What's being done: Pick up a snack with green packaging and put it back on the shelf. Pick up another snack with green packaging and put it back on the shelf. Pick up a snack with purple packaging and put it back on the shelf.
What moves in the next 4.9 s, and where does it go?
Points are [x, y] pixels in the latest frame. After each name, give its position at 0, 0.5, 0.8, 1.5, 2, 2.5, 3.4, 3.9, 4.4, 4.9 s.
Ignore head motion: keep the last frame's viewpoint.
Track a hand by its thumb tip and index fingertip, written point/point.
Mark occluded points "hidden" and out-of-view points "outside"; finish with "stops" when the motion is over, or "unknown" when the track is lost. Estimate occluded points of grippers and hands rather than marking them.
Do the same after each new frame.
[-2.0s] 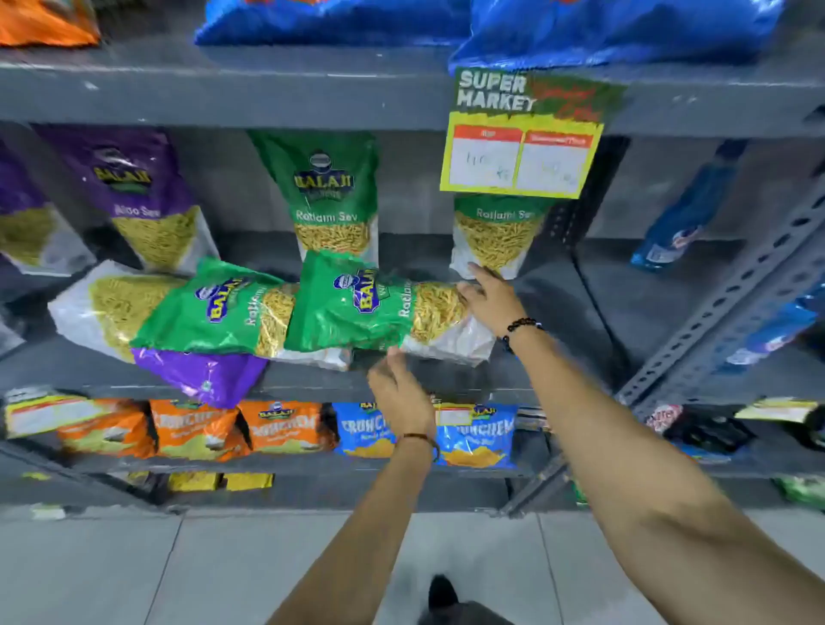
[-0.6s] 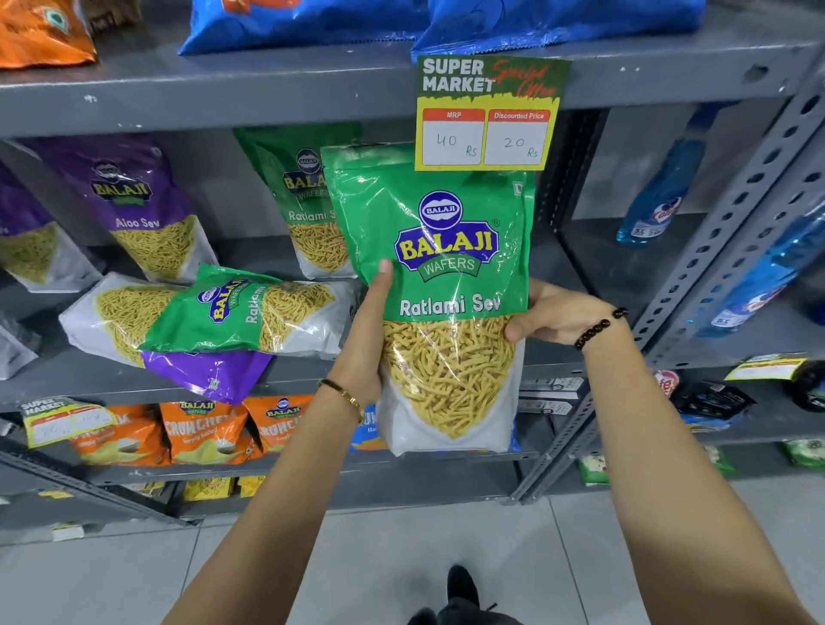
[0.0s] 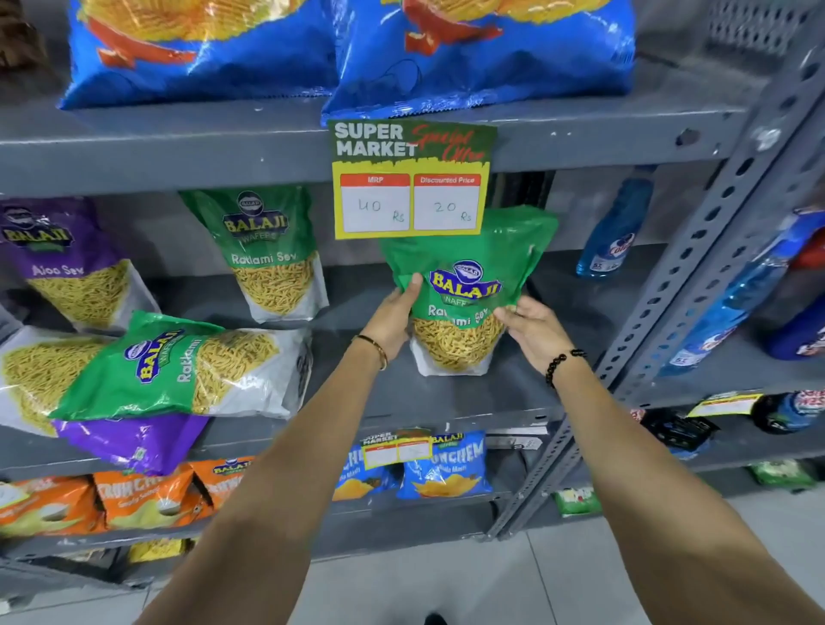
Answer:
green Balaji Ratlami Sev pouch: [187, 370] [187, 370] [187, 370] [181, 370] [172, 364] [106, 382] [253, 311] [246, 300] stops
purple Balaji Aloo Sev pouch: [71, 402] [71, 402] [71, 402] [71, 402] [71, 402] [71, 402] [71, 402] [95, 397] [63, 396] [35, 408]
left hand: [421, 278]/[433, 283] [354, 357]/[373, 369] [244, 391]/[256, 410] [175, 388]/[223, 388] [149, 399]/[201, 388] [77, 394]/[124, 396] [214, 339]/[232, 322] [76, 330]/[94, 331] [48, 343]/[67, 339] [32, 386]/[28, 402]
right hand: [495, 317]/[489, 299] [494, 341]/[501, 345] [414, 391]/[408, 394] [282, 322]/[291, 330] [271, 389]/[276, 386] [220, 469]/[207, 422] [313, 354]/[302, 330] [300, 410]/[315, 409] [127, 432]/[90, 456] [78, 405]/[63, 424]

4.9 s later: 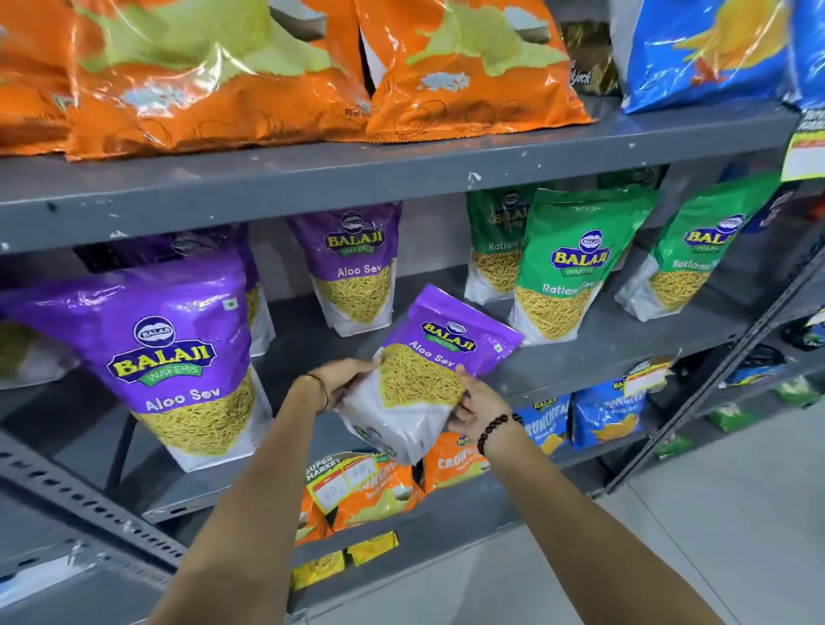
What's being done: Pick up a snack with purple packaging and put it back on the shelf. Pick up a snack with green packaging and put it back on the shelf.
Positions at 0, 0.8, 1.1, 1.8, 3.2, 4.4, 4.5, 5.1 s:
purple Balaji Aloo Sev pouch: [423, 374] [466, 373] [442, 356] [391, 323] [380, 324] [344, 335] stops
left hand: [381, 365]/[379, 381] [396, 465]/[415, 410] [393, 438]/[399, 393] [386, 423]/[365, 391] [376, 409]/[351, 394] [542, 348]/[495, 330] [546, 339]/[501, 323] [546, 346]/[515, 340]
right hand: [453, 367]/[448, 383] [542, 403]/[489, 356] [496, 378]/[462, 349] [427, 402]/[424, 366] [409, 399]/[417, 363] [565, 333]/[581, 310] [568, 325]/[576, 305] [570, 331]/[567, 315]

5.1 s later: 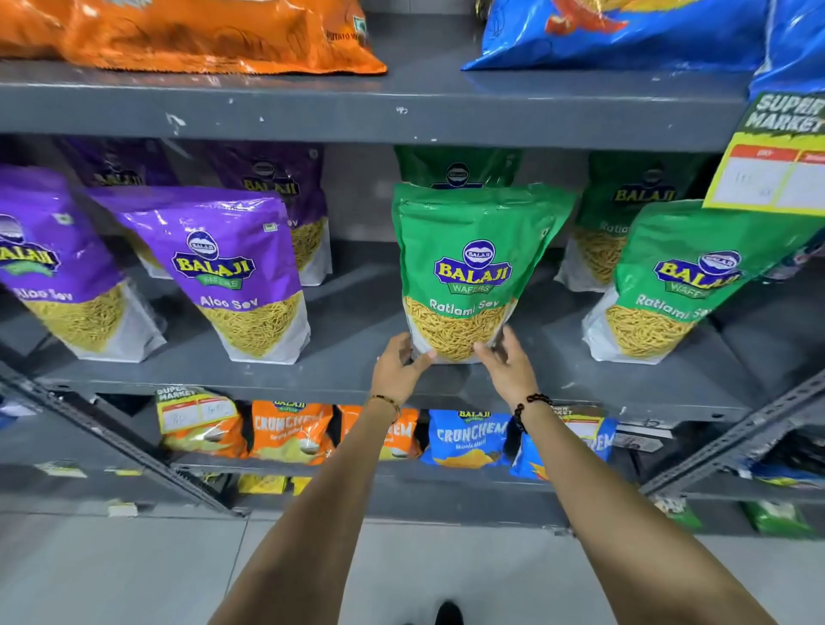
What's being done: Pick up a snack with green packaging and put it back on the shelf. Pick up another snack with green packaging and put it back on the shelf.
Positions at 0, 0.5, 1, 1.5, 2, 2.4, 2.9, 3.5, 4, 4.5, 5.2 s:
green Balaji Ratlami Sev pouch: [679, 283] [679, 283] [679, 283] [679, 283] [679, 283] [640, 280] [636, 284] [642, 292] stops
left hand: [434, 351]/[416, 335] [429, 359]/[414, 339] [427, 358]/[413, 339] [421, 379]/[414, 360] [551, 378]/[531, 361] [591, 362]/[569, 329] [596, 375]/[591, 336] [596, 386]/[593, 356] [597, 386]/[588, 352] [594, 390]/[587, 347] [596, 393]/[579, 349]
right hand: [472, 343]/[493, 325] [474, 352]/[486, 336] [473, 353]/[487, 339] [494, 371]/[519, 348] [635, 376]/[662, 368] [644, 362]/[657, 334] [660, 376]/[655, 341] [664, 373]/[661, 348] [663, 371]/[660, 346] [665, 371]/[662, 348] [663, 381]/[667, 350]

